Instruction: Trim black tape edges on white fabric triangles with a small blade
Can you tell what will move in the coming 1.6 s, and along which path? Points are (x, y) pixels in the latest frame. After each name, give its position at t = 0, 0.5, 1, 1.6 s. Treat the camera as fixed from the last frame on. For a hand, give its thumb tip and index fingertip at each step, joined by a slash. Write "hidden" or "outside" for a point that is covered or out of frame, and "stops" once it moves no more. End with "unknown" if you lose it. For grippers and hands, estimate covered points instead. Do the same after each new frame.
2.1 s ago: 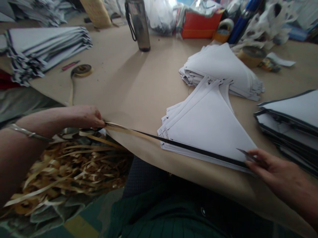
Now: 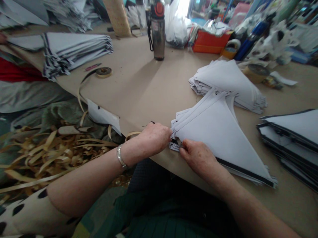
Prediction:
small blade: (179, 142) (205, 131) (219, 151) (213, 130)
black tape strip: (172, 140) (175, 142) (188, 138) (197, 143)
left hand: (169, 137)/(166, 140) (177, 144)/(170, 148) (187, 141)/(183, 147) (192, 148)/(188, 154)
right hand: (183, 147)/(185, 152) (206, 138)/(203, 141) (223, 157)/(218, 149) (205, 142)/(207, 147)

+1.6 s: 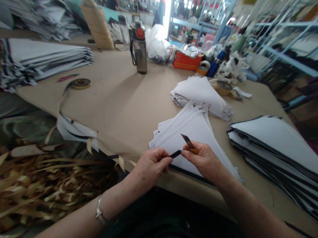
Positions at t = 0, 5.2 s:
small blade: (188, 141) (161, 141)
black tape strip: (175, 155) (136, 160)
left hand: (170, 160)/(167, 167) (65, 203)/(71, 204)
right hand: (182, 153)/(183, 158) (157, 146)/(159, 141)

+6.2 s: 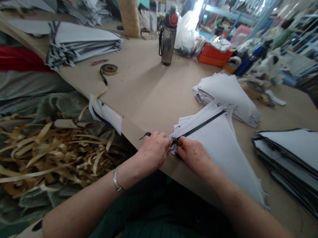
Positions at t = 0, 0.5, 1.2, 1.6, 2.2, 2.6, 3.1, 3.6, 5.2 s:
small blade: (177, 143) (243, 133) outside outside (258, 161) (281, 191) (274, 189) (275, 188) (248, 175)
black tape strip: (172, 141) (187, 144) (193, 134) (222, 155) (234, 167) (237, 176) (233, 176) (233, 175) (219, 169)
white fabric triangle: (219, 144) (213, 149) (293, 139) outside stops
left hand: (171, 147)/(167, 152) (181, 144)/(178, 149) (193, 142)/(183, 145) (220, 159)/(211, 161) (225, 172)/(213, 173) (216, 168)/(206, 170) (212, 167)/(203, 169) (212, 166)/(202, 168) (200, 161)/(190, 163)
right hand: (179, 147)/(179, 149) (236, 136)/(234, 139) outside (291, 148)/(278, 147) (253, 170)/(252, 172) (274, 195)/(271, 195) (268, 193)/(261, 189) (268, 193)/(261, 190) (248, 184)/(244, 179)

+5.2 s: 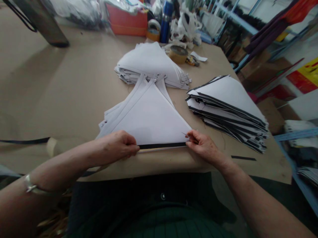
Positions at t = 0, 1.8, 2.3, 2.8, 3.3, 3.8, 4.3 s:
small blade: (187, 135) (189, 135) (158, 140) (110, 148) (113, 150) (113, 151) (116, 148)
black tape strip: (161, 145) (70, 155) (49, 158) (73, 158) (104, 152) (102, 151) (90, 163)
right hand: (188, 143)/(185, 140) (186, 144)/(188, 139) (126, 157)/(114, 155) (117, 151)/(121, 156) (116, 155)/(122, 158) (120, 155)/(123, 159) (121, 153)/(126, 157)

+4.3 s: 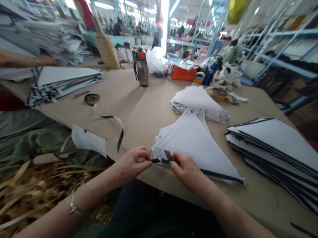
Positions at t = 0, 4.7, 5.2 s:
black tape strip: (156, 161) (130, 175) (129, 180)
right hand: (171, 161)/(174, 166) (200, 121)/(204, 120) (200, 121)/(204, 120)

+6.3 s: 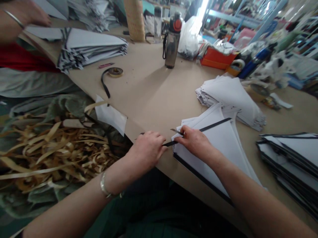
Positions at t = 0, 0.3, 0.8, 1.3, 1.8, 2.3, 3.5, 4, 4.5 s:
small blade: (177, 132) (181, 139) (179, 143) (231, 134) (240, 141) hidden (252, 178) (282, 190) (280, 188)
black tape strip: (169, 143) (171, 143) (171, 143) (176, 140) (184, 141) (188, 136) (230, 182) (255, 190) (257, 192)
white fabric triangle: (221, 145) (221, 145) (221, 145) (221, 145) (228, 158) hidden outside stops
left hand: (166, 148)/(164, 147) (169, 147)/(165, 144) (168, 146)/(165, 147) (177, 141)/(172, 144) (182, 143)/(177, 146) (188, 142)/(180, 143) (231, 197)/(225, 188) (244, 193)/(238, 188) (253, 201)/(242, 197)
right hand: (176, 137)/(181, 136) (186, 141)/(187, 147) (180, 147)/(181, 153) (231, 141)/(228, 142) (235, 146)/(235, 146) unknown

